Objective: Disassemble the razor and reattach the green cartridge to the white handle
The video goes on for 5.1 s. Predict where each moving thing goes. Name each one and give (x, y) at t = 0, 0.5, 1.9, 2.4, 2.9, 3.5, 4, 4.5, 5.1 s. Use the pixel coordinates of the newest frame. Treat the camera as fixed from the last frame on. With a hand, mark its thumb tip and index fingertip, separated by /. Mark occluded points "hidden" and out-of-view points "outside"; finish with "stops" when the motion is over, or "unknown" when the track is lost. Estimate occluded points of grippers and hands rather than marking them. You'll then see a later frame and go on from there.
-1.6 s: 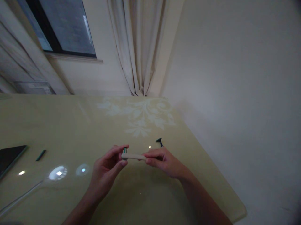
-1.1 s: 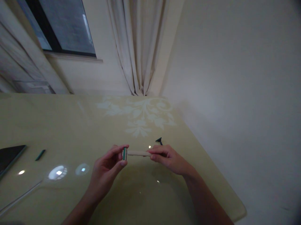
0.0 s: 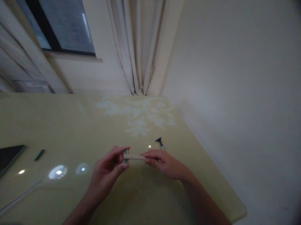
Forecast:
white toothbrush: (141, 157) (142, 154) (142, 154) (142, 151) (142, 154) (143, 151) (147, 148) (141, 154) (146, 155)
right hand: (146, 159)/(139, 157) (147, 157)/(140, 154) (147, 156)/(139, 152) (147, 155)/(139, 149) (147, 157)/(139, 153) (148, 155)/(141, 153) (151, 152)/(143, 152) (148, 155)/(140, 161) (149, 156)/(162, 168)

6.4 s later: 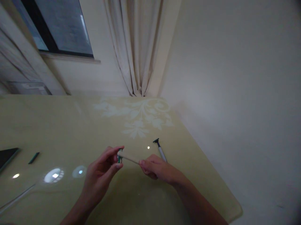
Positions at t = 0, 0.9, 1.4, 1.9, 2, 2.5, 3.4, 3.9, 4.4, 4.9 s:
white toothbrush: (135, 161) (133, 163) (137, 159) (140, 155) (138, 158) (139, 155) (141, 155) (137, 156) (135, 160) (135, 161)

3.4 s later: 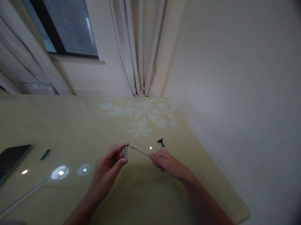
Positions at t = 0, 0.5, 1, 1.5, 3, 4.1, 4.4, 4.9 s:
green razor cartridge: (125, 152) (125, 151) (125, 150) (125, 151) (126, 150) (164, 150) (168, 145) (164, 148)
white toothbrush: (146, 154) (142, 155) (140, 159) (140, 160) (143, 152) (175, 142) (174, 144) (172, 148)
white and black razor handle: (164, 149) (164, 149) (164, 149) (164, 149) (164, 149) (164, 149) (165, 156) (163, 158)
left hand: (128, 156)/(129, 145) (127, 156)/(127, 145) (127, 155)/(127, 144) (127, 156)/(127, 144) (128, 156)/(128, 144) (165, 154)/(164, 145) (169, 147)/(166, 141) (166, 150)/(162, 146)
right hand: (147, 156)/(159, 169) (146, 157)/(158, 170) (145, 157)/(158, 170) (145, 158)/(157, 170) (145, 154)/(156, 166) (179, 144)/(176, 149) (177, 146)/(176, 149) (173, 151)/(172, 151)

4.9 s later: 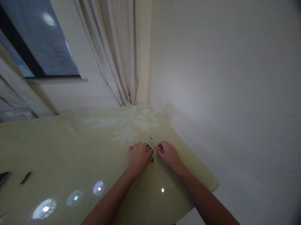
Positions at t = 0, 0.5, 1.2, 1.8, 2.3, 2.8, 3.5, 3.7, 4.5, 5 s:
green razor cartridge: (149, 148) (146, 149) (146, 149) (120, 164) (119, 164) (121, 165) (118, 170) (119, 171) (117, 166) (107, 167)
white toothbrush: (157, 146) (155, 147) (146, 151) (124, 167) (124, 167) (126, 169) stops
white and black razor handle: (150, 157) (148, 156) (144, 154) (119, 165) (118, 166) (107, 172) (108, 171) (109, 171) (102, 166) (90, 158)
dark razor cartridge: hidden hidden (133, 150) (109, 159) (109, 158) (101, 159) (102, 158) (106, 156) (99, 153) (83, 148)
left hand: (151, 149)/(148, 146) (147, 150)/(147, 152) (119, 161)/(122, 168) (120, 166)/(118, 169) (120, 167)/(118, 174) (107, 172)/(104, 181) (108, 173)/(105, 182) (109, 173)/(105, 182) (103, 166)/(99, 176) (91, 160)/(88, 169)
right hand: (158, 148)/(157, 148) (157, 149)/(157, 149) (149, 153)/(146, 153) (127, 167)/(125, 168) (126, 168)/(123, 161) (122, 170)/(121, 163) (122, 171)/(121, 169) (121, 175)/(122, 167) (126, 167)/(124, 158) (107, 171)/(105, 167)

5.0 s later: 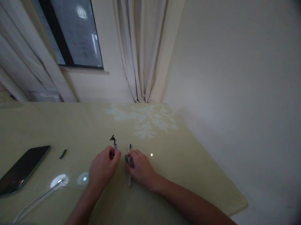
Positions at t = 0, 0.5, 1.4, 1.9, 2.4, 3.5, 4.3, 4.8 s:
green razor cartridge: (127, 159) (125, 158) (121, 154) stops
white toothbrush: (130, 166) (132, 162) (135, 152) stops
white and black razor handle: (115, 148) (117, 147) (145, 159) (141, 163) (142, 166) (143, 171) (150, 173) (181, 133)
dark razor cartridge: (112, 137) (114, 134) (148, 146) (142, 153) (144, 154) (144, 158) (145, 159) (162, 153)
left hand: (116, 150)/(114, 158) (119, 150)/(117, 156) (133, 154)/(131, 161) (138, 168)/(138, 157) (138, 172)/(140, 159) (137, 180)/(143, 165) (141, 177)/(142, 161) (156, 159)/(155, 150)
right hand: (127, 163)/(126, 159) (130, 166)/(129, 156) (149, 155)/(140, 167) (146, 159)/(144, 178) (146, 163)/(143, 183) (147, 169)/(151, 186) (153, 171)/(156, 186) (182, 132)/(179, 142)

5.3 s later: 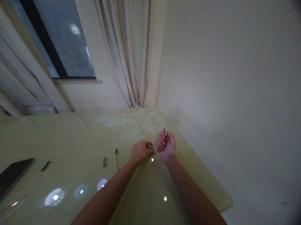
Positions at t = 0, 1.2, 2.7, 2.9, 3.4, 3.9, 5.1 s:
green razor cartridge: (105, 162) (105, 163) (124, 160) (125, 160) (122, 161) (121, 165) (120, 167)
white and black razor handle: (165, 134) (143, 154) (133, 168) (133, 168) (131, 169) (127, 166) (128, 167)
left hand: (153, 150)/(151, 145) (105, 167)/(106, 158) (122, 164)/(125, 157) (124, 165)/(126, 157) (121, 168)/(123, 157) (121, 173)/(124, 160) (121, 175)/(124, 161)
right hand: (165, 131)/(165, 139) (141, 145)/(141, 157) (130, 158)/(131, 177) (129, 158)/(130, 177) (128, 161)/(134, 178) (128, 163)/(134, 178) (128, 164)/(135, 179)

